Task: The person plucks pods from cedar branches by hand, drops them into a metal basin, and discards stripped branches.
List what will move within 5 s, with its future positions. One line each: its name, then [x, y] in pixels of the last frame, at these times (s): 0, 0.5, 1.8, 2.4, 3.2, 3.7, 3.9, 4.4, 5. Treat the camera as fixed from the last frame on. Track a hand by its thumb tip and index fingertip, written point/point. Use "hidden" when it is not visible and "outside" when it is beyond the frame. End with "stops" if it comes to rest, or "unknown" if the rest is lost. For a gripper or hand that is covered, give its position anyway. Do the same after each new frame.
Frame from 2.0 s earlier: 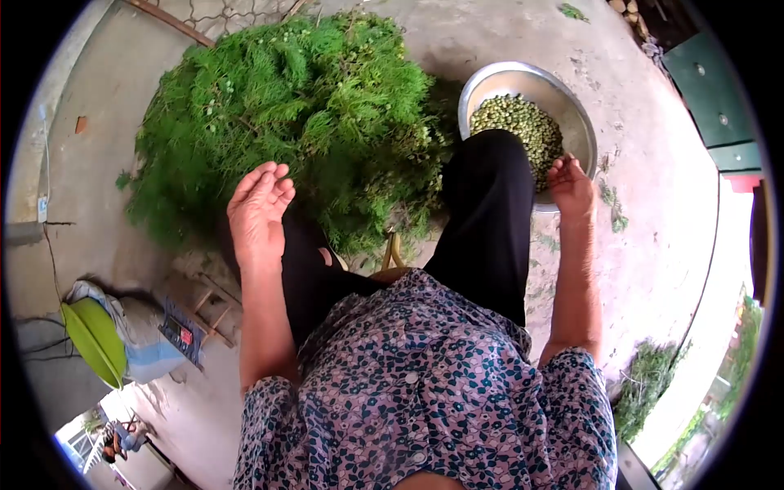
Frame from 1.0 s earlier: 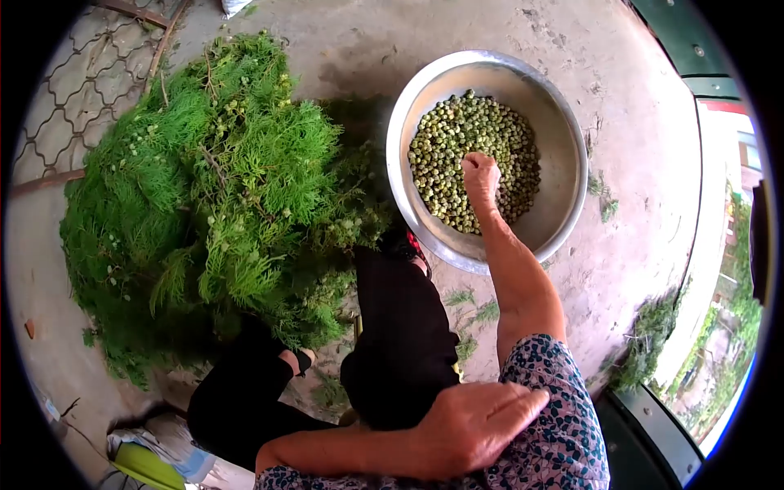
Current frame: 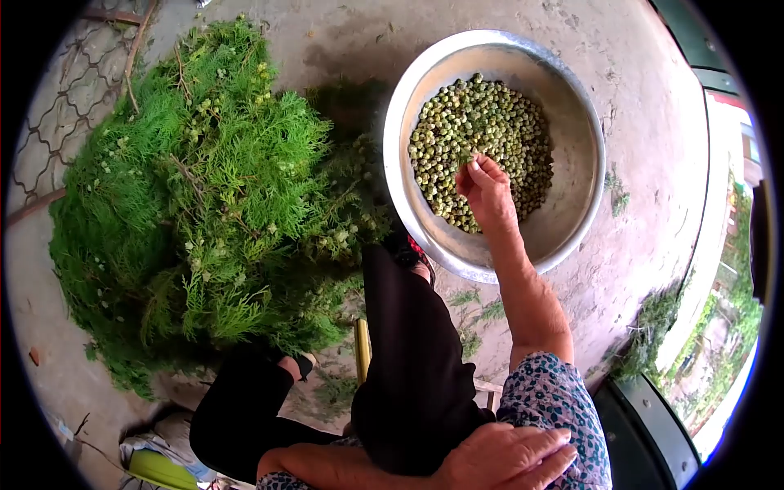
small green cedar pod: [474, 157] [557, 431] hidden hidden hidden hidden hidden hidden hidden
small green cedar pod: hidden hidden hidden hidden hidden [531, 200] [558, 312] [529, 453] hidden
left hand: [553, 465]/[573, 442] [539, 443]/[547, 424] [554, 440]/[575, 410] [559, 443]/[580, 422] [553, 456]/[575, 435] [542, 442]/[564, 424] [528, 431]/[555, 418] [527, 462]/[541, 450] [543, 423]/[553, 382]
right hand: [472, 163]/[468, 161] [565, 437]/[549, 422] [506, 256]/[513, 232] [478, 132]/[474, 125] [463, 149]/[470, 146] [522, 202]/[516, 205] [558, 317]/[546, 318] [525, 450]/[514, 450] [501, 382]/[495, 383]

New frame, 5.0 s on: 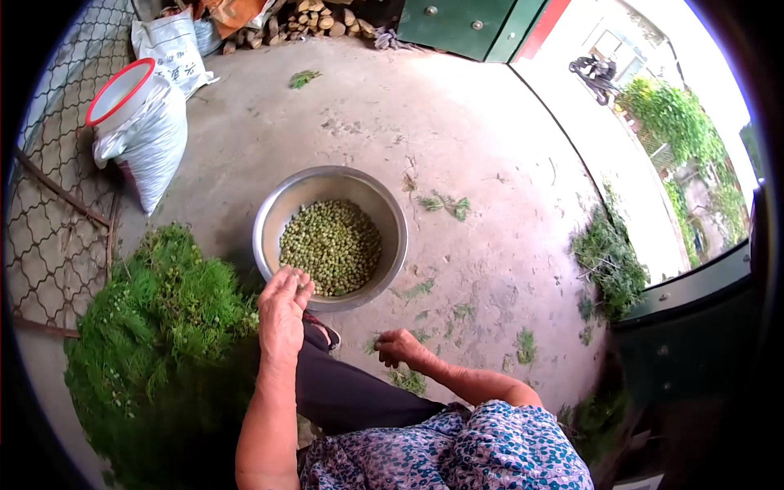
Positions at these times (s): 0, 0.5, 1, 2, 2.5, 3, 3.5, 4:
green cedar branch with pods: hidden hidden hidden hidden hidden [217, 403] [156, 397] [135, 375]
left hand: [293, 277]/[296, 267] [256, 268]/[263, 252] [147, 419]/[146, 412] [135, 427]/[134, 424] [127, 449]/[127, 445] [135, 475]/[134, 471] [130, 420]/[124, 416] [138, 397]/[135, 391]
right hand: [376, 345]/[377, 351] [407, 352]/[402, 345] [386, 304]/[383, 302] [193, 379]/[193, 382] [208, 352]/[198, 341] [201, 377]/[194, 369] [134, 363]/[136, 353] [122, 342]/[119, 336]

